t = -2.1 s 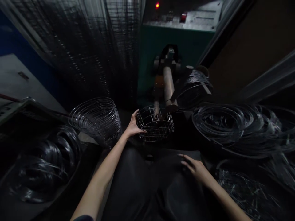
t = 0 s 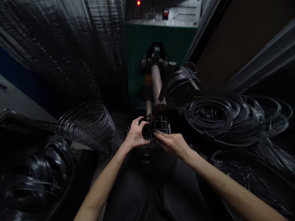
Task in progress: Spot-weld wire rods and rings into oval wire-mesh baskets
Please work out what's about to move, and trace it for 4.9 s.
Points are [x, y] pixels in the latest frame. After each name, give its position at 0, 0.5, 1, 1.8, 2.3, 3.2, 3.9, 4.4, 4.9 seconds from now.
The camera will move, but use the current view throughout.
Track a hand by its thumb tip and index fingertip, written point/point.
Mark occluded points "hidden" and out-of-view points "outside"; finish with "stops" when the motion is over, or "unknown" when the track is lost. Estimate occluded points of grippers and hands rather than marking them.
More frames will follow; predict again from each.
oval wire-mesh basket: [149, 131] [148, 135] [147, 128] [146, 125] [148, 122] [57, 108] [85, 119] stops
oval wire basket frame: hidden hidden hidden hidden hidden [147, 141] [156, 179] [154, 166] [152, 166]
left hand: [149, 140]/[149, 125] [150, 136]/[146, 118] [150, 129]/[145, 110] [137, 109]/[139, 108] [144, 115]/[144, 115] [58, 109]/[59, 110] [123, 142]/[124, 135] [137, 148]/[137, 145] [129, 145]/[139, 137]
right hand: [157, 139]/[153, 133] [156, 136]/[152, 131] [159, 127]/[156, 125] [160, 106]/[156, 107] [159, 101]/[157, 101] [164, 141]/[158, 140] [184, 149]/[179, 150] [188, 79]/[185, 78] [226, 138]/[223, 123]

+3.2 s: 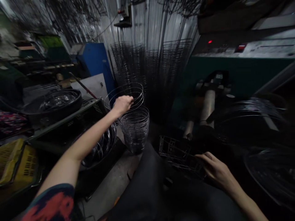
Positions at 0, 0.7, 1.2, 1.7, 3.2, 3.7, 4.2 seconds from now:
oval wire-mesh basket: [125, 101] [134, 114] stops
oval wire basket frame: [179, 153] [177, 190] [179, 179] [176, 178] stops
oval wire ring with crossbars: hidden hidden hidden [239, 193] [176, 173] stops
left hand: [132, 102]/[132, 103] [158, 141]/[160, 137] [168, 153]/[168, 152] [166, 143]/[175, 144] [151, 152]/[145, 145] [100, 151]/[99, 149] [98, 136]/[96, 134]
right hand: [199, 159]/[193, 156] [224, 185]/[217, 184] [262, 111]/[257, 109] outside outside unknown

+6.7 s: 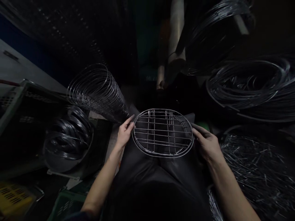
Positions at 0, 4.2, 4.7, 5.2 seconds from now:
oval wire basket frame: [163, 133] [164, 125] [164, 125] [169, 124]
left hand: [134, 122]/[134, 115] [122, 141]/[118, 134] [142, 140]/[140, 127] [155, 133]/[160, 117]
right hand: [190, 127]/[188, 123] [239, 146]/[237, 146] unknown

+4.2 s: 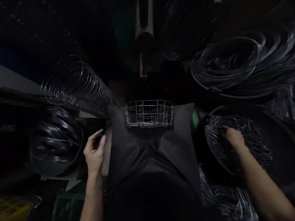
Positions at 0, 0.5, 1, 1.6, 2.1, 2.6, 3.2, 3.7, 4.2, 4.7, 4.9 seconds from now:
oval wire basket frame: [149, 115] [149, 115] [153, 113] [151, 108] [146, 92] [145, 88] [143, 84] [141, 81] [141, 79] [140, 87] [137, 90]
short wire rods: hidden hidden [173, 127] [155, 124] [152, 107] [146, 93] hidden hidden hidden hidden hidden
left hand: [105, 136]/[101, 130] [127, 133]/[123, 120] [142, 125]/[145, 107] [140, 118]/[144, 100] [138, 104]/[138, 82] [135, 100]/[136, 76] [134, 93]/[135, 68] [134, 86]/[134, 60] [130, 90]/[109, 69] [130, 101]/[119, 78] [130, 104]/[123, 85]

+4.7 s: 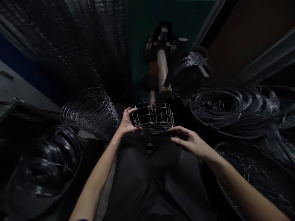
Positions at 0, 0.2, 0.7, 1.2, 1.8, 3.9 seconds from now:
oval wire basket frame: [153, 118] [152, 121] [158, 124] [157, 121] [154, 120] [155, 115]
left hand: [143, 129]/[136, 109] [143, 133]/[140, 116] [154, 134]/[153, 115] [153, 131]/[152, 112] [153, 125]/[150, 105] [145, 118]/[128, 102]
right hand: [171, 138]/[167, 132] [153, 131]/[152, 133] [161, 133]/[156, 128] [161, 128]/[155, 122] [159, 119]/[155, 115] [230, 158]/[228, 161]

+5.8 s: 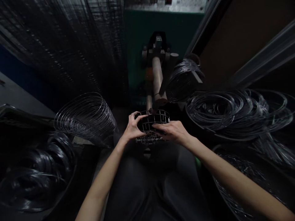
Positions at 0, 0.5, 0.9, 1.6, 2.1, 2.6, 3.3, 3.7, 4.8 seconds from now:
oval wire basket frame: [152, 126] [149, 123] [150, 121] [148, 116] [147, 126] [150, 130] [149, 126] [149, 129] [147, 117]
left hand: [149, 133]/[147, 116] [148, 126]/[146, 109] [148, 121]/[145, 106] [141, 127]/[128, 107] [141, 139]/[132, 115] [150, 142]/[150, 122] [149, 136]/[149, 116] [149, 134]/[149, 113] [126, 124]/[115, 114]
right hand: [156, 130]/[152, 125] [155, 122]/[152, 117] [159, 116]/[158, 115] [183, 118]/[174, 127] [172, 145]/[168, 135] [154, 142]/[153, 130] [158, 132]/[152, 126] [157, 128]/[152, 124] [211, 151]/[212, 154]

